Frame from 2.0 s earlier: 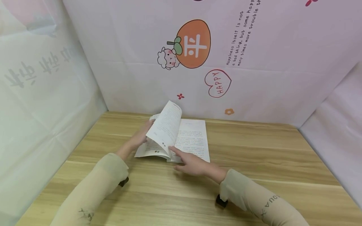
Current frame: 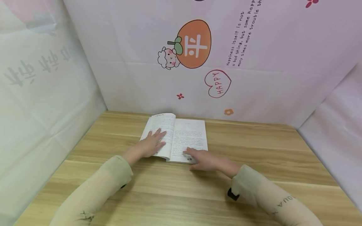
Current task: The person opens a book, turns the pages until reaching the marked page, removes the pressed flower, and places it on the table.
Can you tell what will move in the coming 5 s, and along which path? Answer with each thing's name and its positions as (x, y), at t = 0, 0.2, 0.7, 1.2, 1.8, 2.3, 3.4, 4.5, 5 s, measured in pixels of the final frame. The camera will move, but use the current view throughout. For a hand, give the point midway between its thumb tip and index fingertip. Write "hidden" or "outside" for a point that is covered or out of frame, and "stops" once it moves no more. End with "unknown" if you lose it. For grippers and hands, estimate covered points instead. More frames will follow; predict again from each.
right hand: (190, 160) (196, 160) (201, 159) (203, 159) (207, 154) (205, 144) (194, 137) (181, 148) (175, 149)

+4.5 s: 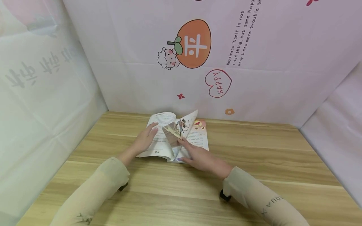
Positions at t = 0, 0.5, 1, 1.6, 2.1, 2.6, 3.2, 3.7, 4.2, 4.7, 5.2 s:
left hand: (161, 125) (165, 126) (171, 133) (174, 135) (173, 136) (173, 136) (169, 138) unknown
right hand: (182, 148) (176, 149) (171, 152) (169, 153) (173, 153) (188, 158) (199, 158) (200, 158) (202, 158) (206, 155) (206, 142)

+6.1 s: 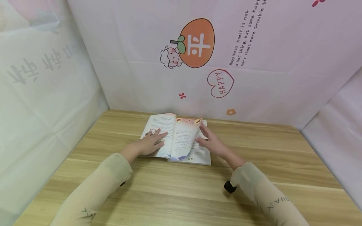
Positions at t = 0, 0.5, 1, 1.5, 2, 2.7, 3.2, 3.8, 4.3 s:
right hand: (202, 130) (199, 130) (186, 134) (178, 142) (173, 148) (184, 151) (198, 157) (202, 158) (204, 158)

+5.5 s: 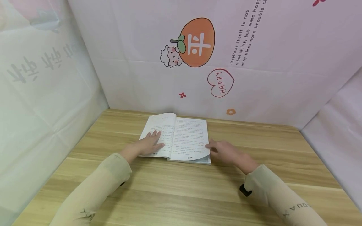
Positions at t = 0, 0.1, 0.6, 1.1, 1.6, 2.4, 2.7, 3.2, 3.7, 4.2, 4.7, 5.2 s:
right hand: (210, 150) (211, 149) (206, 139) (197, 137) (188, 140) (177, 149) (175, 152) (171, 155) (169, 158) (169, 159) (177, 149) (192, 134)

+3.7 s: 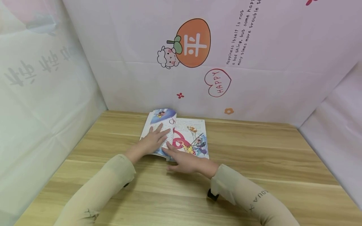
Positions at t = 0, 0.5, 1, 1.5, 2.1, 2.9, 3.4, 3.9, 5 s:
right hand: (167, 158) (167, 159) (175, 149) (190, 134) (199, 135) (199, 137) (198, 140) (199, 141) (201, 137)

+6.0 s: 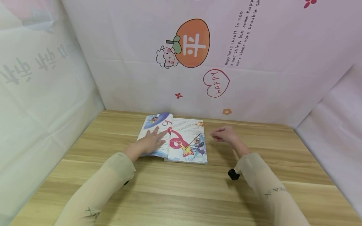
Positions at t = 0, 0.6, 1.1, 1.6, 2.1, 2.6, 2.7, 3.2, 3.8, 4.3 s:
orange pressed flower: (201, 126) (215, 125) (224, 126) (231, 129) (233, 133) (234, 136) (234, 136) (234, 137) (234, 137) (231, 136)
right hand: (215, 133) (224, 132) (233, 133) (240, 136) (242, 141) (242, 143) (242, 143) (242, 144) (243, 140) (238, 133)

